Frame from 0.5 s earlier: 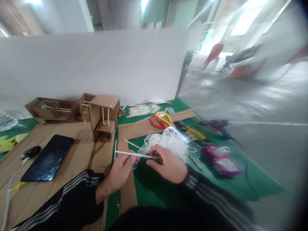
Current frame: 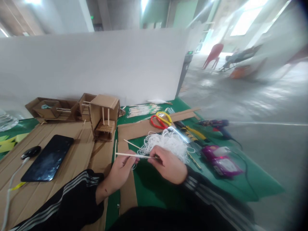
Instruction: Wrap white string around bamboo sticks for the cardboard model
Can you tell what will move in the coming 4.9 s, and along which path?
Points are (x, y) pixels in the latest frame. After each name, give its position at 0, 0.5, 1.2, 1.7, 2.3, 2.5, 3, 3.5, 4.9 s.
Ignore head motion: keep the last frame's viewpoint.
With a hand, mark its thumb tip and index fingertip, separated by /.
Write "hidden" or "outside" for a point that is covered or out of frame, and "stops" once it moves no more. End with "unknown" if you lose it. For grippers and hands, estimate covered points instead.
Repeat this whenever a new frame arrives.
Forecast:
bamboo stick with string tied on: (138, 156) (138, 155) (136, 156) (137, 154) (153, 144) (159, 143) (162, 137) (145, 81) hidden
tangled white string bundle: (165, 144) (164, 144) (160, 144) (159, 144) (158, 147) (161, 147) (158, 146) (144, 103) (143, 107)
left hand: (136, 155)/(139, 161) (135, 155)/(139, 159) (136, 155)/(137, 163) (136, 155)/(139, 162) (145, 153)/(150, 156) (152, 154)/(156, 154) (130, 199)/(124, 200) (123, 178)/(118, 180) (119, 172)/(121, 173)
right hand: (151, 157)/(151, 159) (151, 158)/(150, 156) (151, 157)/(151, 163) (150, 157)/(149, 160) (166, 149)/(164, 149) (174, 151)/(173, 153) (177, 144)/(176, 145) (151, 83)/(153, 84) (113, 103)/(103, 96)

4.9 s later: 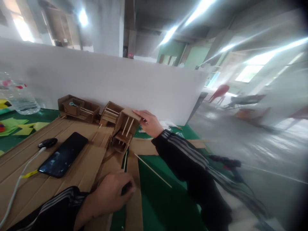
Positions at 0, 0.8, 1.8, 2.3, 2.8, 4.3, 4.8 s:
tangled white string bundle: (163, 125) (163, 125) (163, 125) (163, 125) (163, 125) hidden (179, 139)
tall cardboard model with two rods: (125, 130) (163, 187) (154, 206) (149, 204) (148, 204) (128, 128) (128, 128)
left hand: (131, 187)/(133, 189) (129, 168)/(131, 158) (158, 173)/(159, 156) (156, 170)/(157, 156) (153, 169)/(155, 158) (120, 126)/(122, 110) (121, 128)/(121, 111)
right hand: (140, 118)/(133, 110) (171, 144)/(171, 151) (167, 162)/(169, 171) stops

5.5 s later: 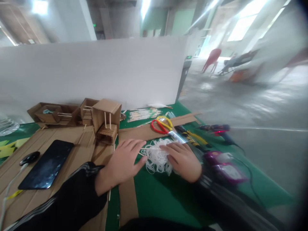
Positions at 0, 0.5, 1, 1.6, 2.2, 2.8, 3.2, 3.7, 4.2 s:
bamboo stick with string tied on: (155, 149) (154, 149) (140, 153) stops
left hand: (145, 158)/(147, 143) (145, 149)/(145, 150) (129, 171)/(142, 138) (140, 154)/(144, 165) (139, 155)/(146, 162) (140, 155)/(145, 163) (140, 156)/(146, 162) (140, 156)/(143, 165) (139, 155)/(142, 165)
right hand: (169, 152)/(161, 147) (171, 160)/(165, 139) (159, 151)/(157, 154) (157, 154)/(156, 163) (152, 157)/(152, 163) (153, 157)/(154, 163) (153, 158)/(152, 163) (153, 157)/(153, 161) (154, 155)/(154, 158)

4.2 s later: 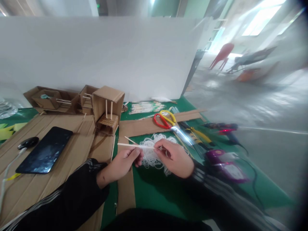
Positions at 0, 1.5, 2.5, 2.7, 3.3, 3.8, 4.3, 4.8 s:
bamboo stick with string tied on: (140, 146) (147, 139) (142, 145) (141, 146) (141, 149) (145, 148) (145, 149) (142, 150)
left hand: (141, 148)/(143, 158) (140, 148)/(141, 158) (141, 149)/(145, 157) (141, 150)/(145, 158) (141, 153)/(145, 153) (136, 146)/(144, 147) (141, 150)/(143, 149) (131, 148)/(144, 148)
right hand: (156, 149)/(155, 151) (165, 146)/(165, 146) (159, 150)/(158, 149) (160, 149)/(157, 152) (161, 148)/(158, 149) (165, 142)/(163, 144) (162, 146)/(160, 147) (165, 144)/(163, 151)

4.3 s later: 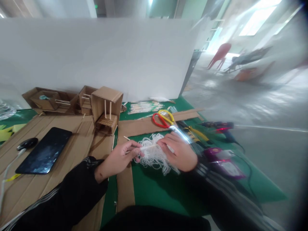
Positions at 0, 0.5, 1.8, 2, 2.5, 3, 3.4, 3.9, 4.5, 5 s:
bamboo stick with string tied on: (143, 148) (141, 149) (138, 145) (138, 146) (142, 150) (138, 140) (138, 142) (137, 143) (138, 144) (133, 140)
tangled white string bundle: (154, 154) (155, 155) (152, 155) (152, 155) (151, 154) (157, 147) (156, 149) (155, 152) stops
left hand: (140, 148)/(142, 148) (130, 147)/(143, 147) (138, 146)/(140, 144) (136, 146)/(141, 143) (140, 154)/(140, 152) (137, 145)/(139, 141) (138, 145)/(140, 143) (137, 145)/(140, 144) (139, 147)/(141, 146) (134, 141)/(137, 141)
right hand: (160, 145)/(158, 145) (163, 143)/(162, 150) (158, 145)/(156, 148) (159, 145)/(157, 146) (158, 147)/(155, 147) (142, 157)/(147, 154) (147, 153)/(147, 153) (149, 149)/(149, 152) (146, 152)/(150, 154) (148, 150)/(149, 155)

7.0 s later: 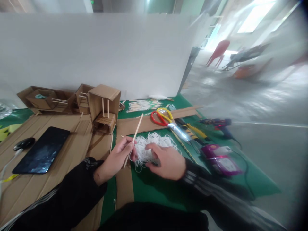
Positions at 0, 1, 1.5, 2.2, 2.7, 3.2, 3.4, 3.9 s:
bamboo stick with string tied on: (133, 141) (133, 142) (133, 141) (128, 139) (133, 150) (135, 150) (134, 150) (130, 147)
left hand: (134, 143)/(135, 145) (133, 142)/(136, 143) (133, 142)/(136, 143) (129, 145)/(131, 143) (136, 157)/(137, 157) (138, 151)/(138, 154) (137, 150)/(138, 152) (132, 147)/(133, 149)
right hand: (148, 163)/(146, 150) (149, 159)/(145, 157) (148, 160)/(144, 157) (151, 152)/(147, 151) (151, 151)/(149, 153) (149, 155)/(143, 154) (149, 157)/(146, 156) (151, 149)/(148, 151)

